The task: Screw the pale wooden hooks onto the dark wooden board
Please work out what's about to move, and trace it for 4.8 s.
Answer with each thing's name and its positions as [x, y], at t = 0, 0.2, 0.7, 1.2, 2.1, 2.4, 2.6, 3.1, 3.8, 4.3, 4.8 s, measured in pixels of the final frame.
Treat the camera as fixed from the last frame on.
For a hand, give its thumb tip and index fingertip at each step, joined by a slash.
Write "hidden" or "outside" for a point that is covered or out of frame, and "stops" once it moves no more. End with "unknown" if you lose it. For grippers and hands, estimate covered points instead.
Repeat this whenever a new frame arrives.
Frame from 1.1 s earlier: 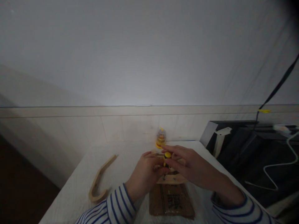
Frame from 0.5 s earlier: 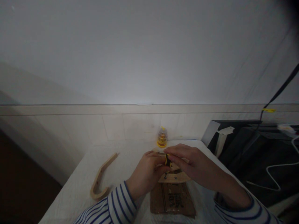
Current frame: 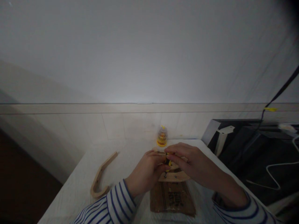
right hand: [168, 156]/[161, 154] [168, 156]/[162, 154] [168, 157]/[162, 150] [170, 156]/[161, 152] [170, 156]/[165, 153] [171, 157]/[164, 148] [171, 156]/[162, 149] [169, 158]/[164, 153] [169, 157]/[163, 148] [170, 156]/[161, 152] [169, 156]/[164, 154]

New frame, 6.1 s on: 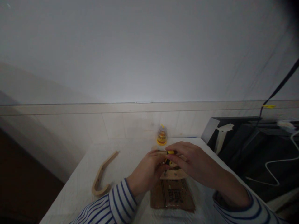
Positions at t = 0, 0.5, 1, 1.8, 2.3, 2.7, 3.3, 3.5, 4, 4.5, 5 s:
left hand: [170, 166]/[177, 165] [170, 168]/[172, 164] [168, 167]/[171, 165] [169, 166]/[176, 165] [171, 168]/[170, 163] [170, 166]/[170, 166] [169, 166]/[174, 166] [170, 167]/[173, 166] [170, 166]/[171, 168] [170, 166]/[172, 168] [170, 169]/[173, 164]
right hand: [168, 155]/[163, 153] [168, 156]/[164, 153] [169, 155]/[162, 149] [168, 155]/[165, 155] [167, 155]/[164, 153] [169, 155]/[161, 150] [168, 154]/[164, 153] [168, 155]/[164, 153] [170, 154]/[162, 146] [170, 154]/[164, 153] [169, 155]/[166, 154]

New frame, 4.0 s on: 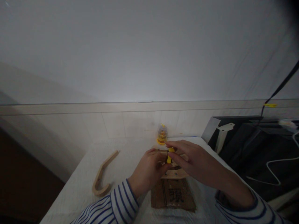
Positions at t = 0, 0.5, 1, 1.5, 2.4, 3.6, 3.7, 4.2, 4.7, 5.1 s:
right hand: [170, 153]/[163, 145] [171, 153]/[165, 153] [169, 154]/[167, 153] [170, 155]/[164, 146] [169, 154]/[167, 154] [170, 153]/[164, 152] [170, 153]/[165, 152] [169, 154]/[165, 153] [169, 154]/[162, 151] [168, 156]/[165, 153]

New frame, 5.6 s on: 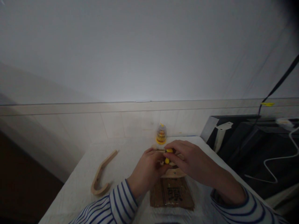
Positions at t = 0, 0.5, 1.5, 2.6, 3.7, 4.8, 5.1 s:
left hand: [170, 167]/[171, 162] [171, 166]/[173, 164] [169, 167]/[174, 163] [168, 166]/[174, 162] [169, 167]/[171, 165] [169, 167]/[170, 163] [167, 166]/[167, 167]
right hand: [166, 154]/[164, 152] [168, 155]/[160, 150] [166, 154]/[163, 153] [166, 155]/[164, 154] [167, 155]/[160, 151] [163, 156]/[161, 153] [166, 156]/[158, 149]

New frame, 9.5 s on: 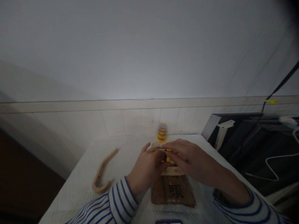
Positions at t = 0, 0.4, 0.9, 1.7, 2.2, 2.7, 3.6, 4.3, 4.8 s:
right hand: [168, 153]/[158, 149] [166, 153]/[160, 149] [165, 153]/[162, 150] [168, 154]/[161, 149] [166, 155]/[164, 152] [169, 154]/[163, 146] [165, 156]/[162, 152] [170, 154]/[159, 149] [167, 154]/[161, 152]

